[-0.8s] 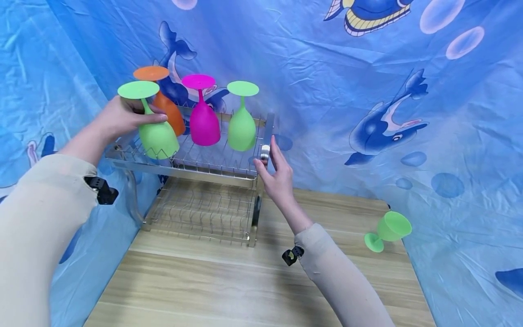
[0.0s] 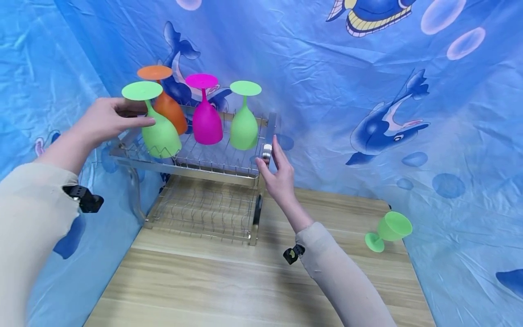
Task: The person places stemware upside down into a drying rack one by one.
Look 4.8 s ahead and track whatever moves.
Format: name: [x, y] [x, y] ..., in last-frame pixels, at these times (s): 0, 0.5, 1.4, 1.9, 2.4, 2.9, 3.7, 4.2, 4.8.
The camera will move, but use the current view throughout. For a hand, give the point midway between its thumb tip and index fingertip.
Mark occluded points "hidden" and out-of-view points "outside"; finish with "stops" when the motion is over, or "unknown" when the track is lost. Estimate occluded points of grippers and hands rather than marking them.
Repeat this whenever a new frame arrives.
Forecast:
left hand: [142, 110] [117, 116] [182, 169] [206, 200] [232, 225] [244, 234] [246, 238] [249, 242] [249, 246]
right hand: [261, 146] [261, 146] [263, 147] [282, 153] [338, 183] [376, 215] [401, 235] [401, 227] [401, 223]

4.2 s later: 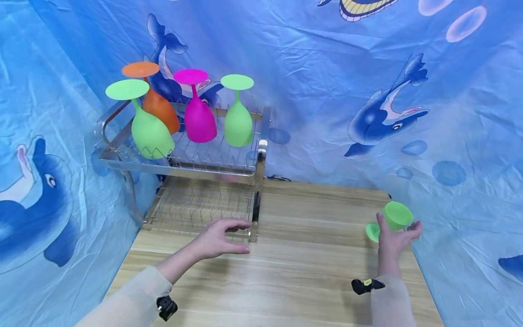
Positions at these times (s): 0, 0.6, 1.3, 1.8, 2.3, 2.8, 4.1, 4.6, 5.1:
green plastic goblet: [392, 220] [392, 219] [390, 218] [384, 215] [361, 213] [328, 220] [302, 223] [297, 223] [285, 226]
left hand: [246, 239] [246, 243] [244, 245] [246, 246] [257, 248] [278, 238] [284, 232] [278, 231] [265, 230]
right hand: [401, 218] [401, 214] [400, 213] [393, 210] [377, 208] [347, 214] [320, 214] [318, 215] [311, 220]

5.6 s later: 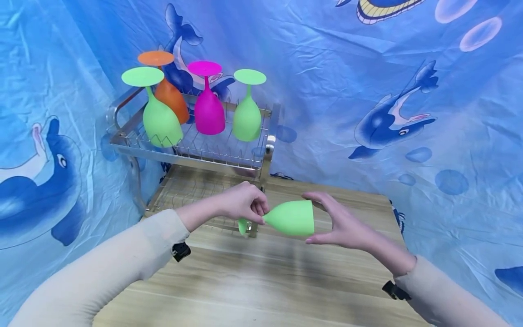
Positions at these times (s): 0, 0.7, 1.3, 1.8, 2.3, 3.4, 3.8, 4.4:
green plastic goblet: [283, 219] [281, 219] [289, 214] [287, 218] [282, 220] [272, 218] [270, 217] [268, 217]
left hand: [260, 222] [260, 216] [253, 251] [259, 239] [263, 217] [265, 202] [263, 201] [260, 199]
right hand: [301, 219] [298, 220] [306, 217] [305, 223] [297, 227] [286, 227] [285, 226] [282, 233]

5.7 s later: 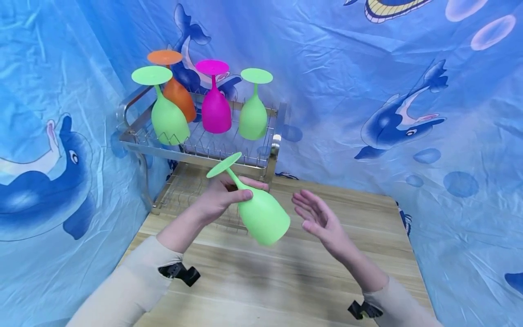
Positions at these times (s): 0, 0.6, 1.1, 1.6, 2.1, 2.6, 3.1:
green plastic goblet: [256, 206] [237, 163] [216, 107] [211, 96] [210, 105] [208, 103] [211, 115]
left hand: [256, 190] [243, 146] [224, 93] [211, 83] [215, 90] [213, 88] [211, 100]
right hand: [296, 207] [284, 150] [273, 135] stops

